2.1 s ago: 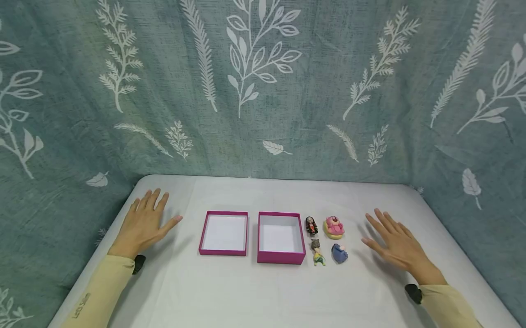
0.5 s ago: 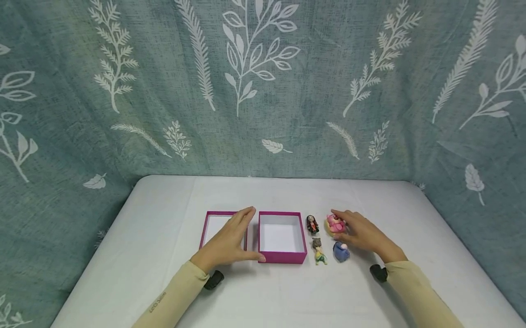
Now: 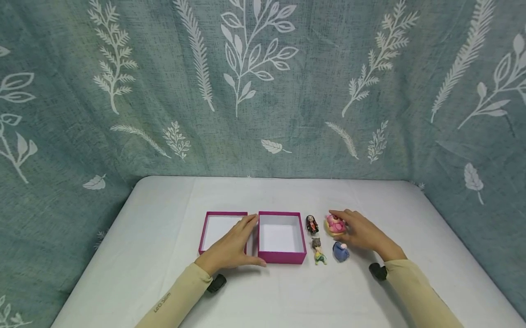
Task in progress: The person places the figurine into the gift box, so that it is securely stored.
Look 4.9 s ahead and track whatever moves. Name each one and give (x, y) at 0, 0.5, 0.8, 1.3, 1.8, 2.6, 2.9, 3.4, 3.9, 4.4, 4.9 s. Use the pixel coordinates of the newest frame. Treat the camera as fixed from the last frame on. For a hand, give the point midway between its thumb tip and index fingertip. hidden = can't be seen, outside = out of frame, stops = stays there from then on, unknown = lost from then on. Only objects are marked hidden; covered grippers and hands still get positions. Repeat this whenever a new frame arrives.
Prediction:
pink bear figurine on a yellow base: (335, 224) (334, 225) (334, 224) (334, 224) (330, 216) (302, 216) (293, 220) (283, 226) (286, 228) stops
right hand: (336, 223) (336, 222) (336, 223) (336, 223) (331, 216) (305, 216) (296, 219) (288, 225) (290, 227) stops

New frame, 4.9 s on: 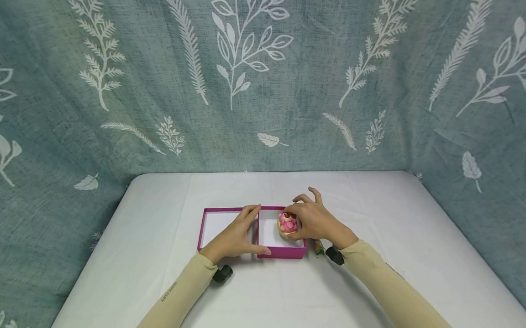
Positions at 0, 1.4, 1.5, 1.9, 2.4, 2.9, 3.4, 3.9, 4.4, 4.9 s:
right hand: (291, 222) (291, 228) (291, 228) (291, 227) (291, 226) (290, 226) (290, 225) (292, 225) (322, 220) (342, 233)

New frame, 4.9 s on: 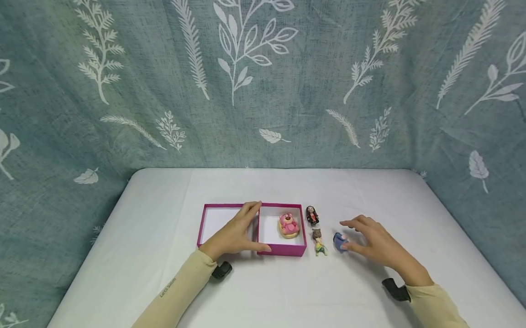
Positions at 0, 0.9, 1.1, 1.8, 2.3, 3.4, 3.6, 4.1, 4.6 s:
blue figurine: (340, 242) (341, 242) (342, 242) (343, 240) (344, 239) (323, 226) (315, 225) (297, 223) (282, 226)
right hand: (343, 232) (340, 240) (340, 240) (342, 239) (343, 238) (324, 226) (316, 226) (298, 224) (285, 228)

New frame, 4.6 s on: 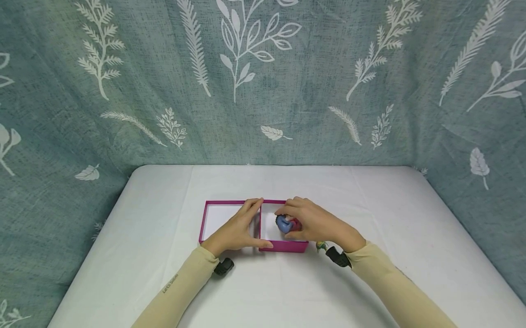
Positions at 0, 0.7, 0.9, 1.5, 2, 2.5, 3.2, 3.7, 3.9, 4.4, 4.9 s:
blue figurine: (284, 224) (285, 228) (287, 229) (290, 231) (289, 232) (285, 235) (283, 234) (286, 237) stops
right hand: (287, 225) (288, 229) (289, 230) (294, 231) (292, 231) (289, 233) (287, 234) (290, 238) stops

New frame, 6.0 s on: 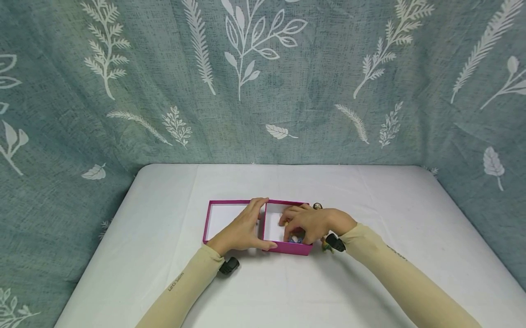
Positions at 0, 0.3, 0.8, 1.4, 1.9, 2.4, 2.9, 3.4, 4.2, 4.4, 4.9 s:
right hand: (301, 240) (300, 240) (293, 235) (328, 205) (326, 216) (323, 216) (321, 212) (320, 210) (320, 211) (320, 210) (320, 205)

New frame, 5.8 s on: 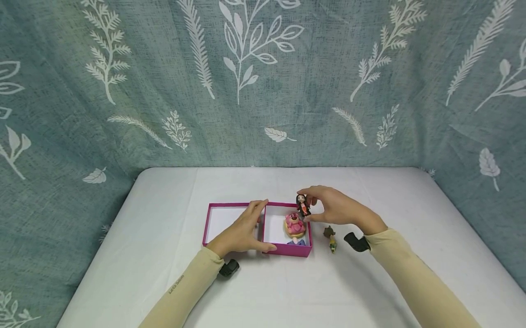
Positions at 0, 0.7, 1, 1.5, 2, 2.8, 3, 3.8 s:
black-haired figurine in a black and red outfit: (303, 205) (287, 216) (280, 220) (275, 223) (272, 225) stops
right hand: (306, 205) (290, 216) (284, 220) (279, 222) (275, 225) stops

